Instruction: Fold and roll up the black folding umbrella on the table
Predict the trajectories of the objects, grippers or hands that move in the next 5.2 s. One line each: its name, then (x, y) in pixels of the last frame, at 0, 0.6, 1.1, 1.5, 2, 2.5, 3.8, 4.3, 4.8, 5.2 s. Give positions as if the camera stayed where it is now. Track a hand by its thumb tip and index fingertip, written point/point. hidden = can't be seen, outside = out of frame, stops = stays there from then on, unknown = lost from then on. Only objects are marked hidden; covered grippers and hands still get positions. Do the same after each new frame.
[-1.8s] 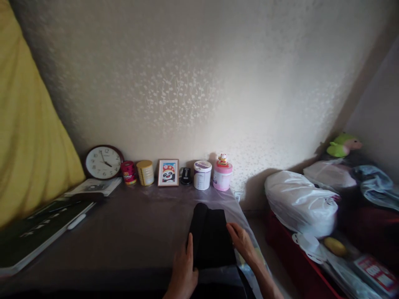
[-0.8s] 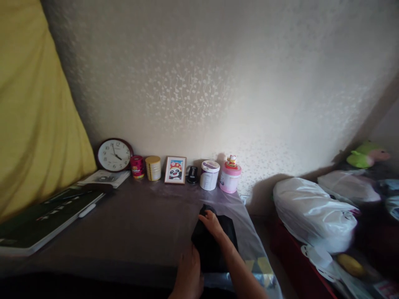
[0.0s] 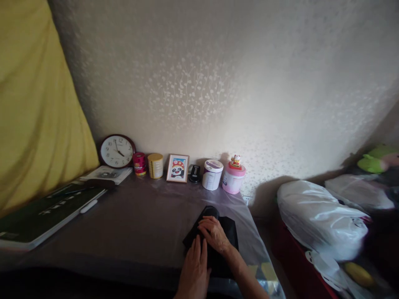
left hand: (199, 269)/(205, 241) (194, 279)/(202, 242) (195, 277)/(201, 241) (194, 277)/(202, 241) (192, 282)/(203, 243) (196, 271)/(202, 252) (196, 267)/(204, 242) (190, 273)/(199, 243) (191, 273)/(199, 244) (192, 281)/(199, 242)
right hand: (200, 226)/(195, 229) (209, 207)/(206, 209) unknown

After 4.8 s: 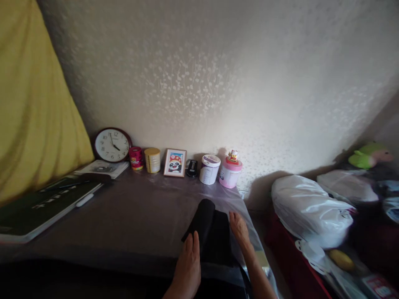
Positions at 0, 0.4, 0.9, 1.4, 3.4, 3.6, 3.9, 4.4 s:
left hand: (188, 262)/(196, 235) (189, 269)/(195, 234) (189, 269)/(196, 236) (189, 264)/(195, 239) (196, 255)/(198, 232) (190, 264)/(198, 231) unknown

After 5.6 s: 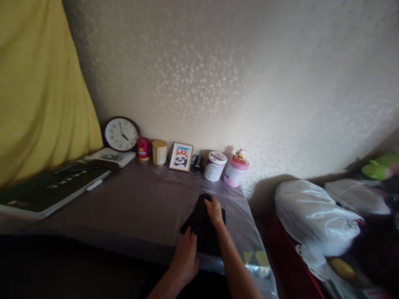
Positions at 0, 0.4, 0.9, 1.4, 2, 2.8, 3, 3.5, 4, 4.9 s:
left hand: (189, 259)/(195, 231) (189, 256)/(189, 233) (193, 248)/(201, 224) (190, 249)/(196, 224) (189, 252)/(196, 224) (188, 256)/(195, 223) (188, 258)/(195, 224) (186, 253)/(193, 226) (187, 250)/(189, 225) (186, 249)/(190, 228)
right hand: (206, 200)/(207, 197) (199, 204)/(196, 204) (197, 209)/(193, 209) (200, 206)/(195, 206) (220, 200)/(217, 200) (218, 209)/(216, 212) (211, 204)/(210, 205) (201, 204)/(202, 201) (196, 210)/(192, 209) (193, 221)/(188, 220)

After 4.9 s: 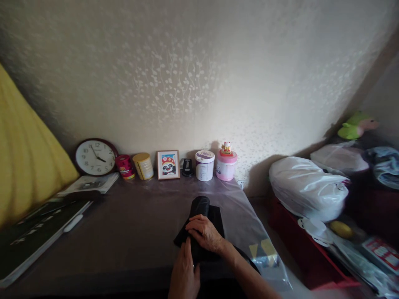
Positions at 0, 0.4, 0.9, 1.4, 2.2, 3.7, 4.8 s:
right hand: (190, 231)/(185, 231) (192, 209)/(190, 213) (221, 201)/(217, 202) (215, 212)/(214, 210) (202, 213)/(202, 205) (192, 212)/(204, 202) (189, 219)/(200, 204)

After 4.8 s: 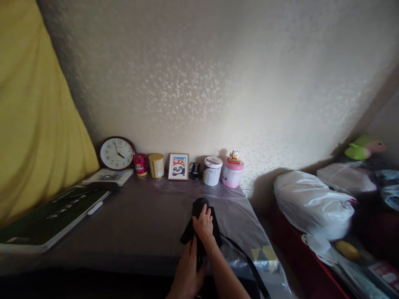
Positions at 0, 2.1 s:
black folding umbrella: (200, 230) (207, 234)
left hand: (200, 261)/(195, 238) (218, 281)/(218, 281)
right hand: (196, 218)/(206, 205) (208, 218)/(211, 214)

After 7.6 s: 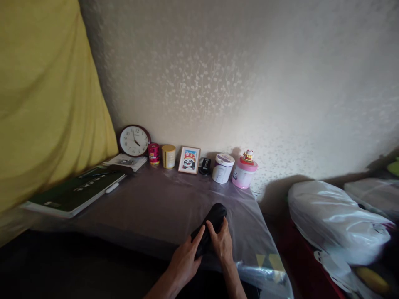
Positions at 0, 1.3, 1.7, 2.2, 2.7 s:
left hand: (198, 257)/(203, 227) (195, 257)/(200, 229) (191, 259)/(195, 231) (188, 261)/(197, 230) (184, 260)/(197, 231)
right hand: (210, 221)/(220, 214) (204, 224)/(203, 222) (213, 215)/(210, 215) (204, 223)/(195, 216) (232, 227)/(228, 223)

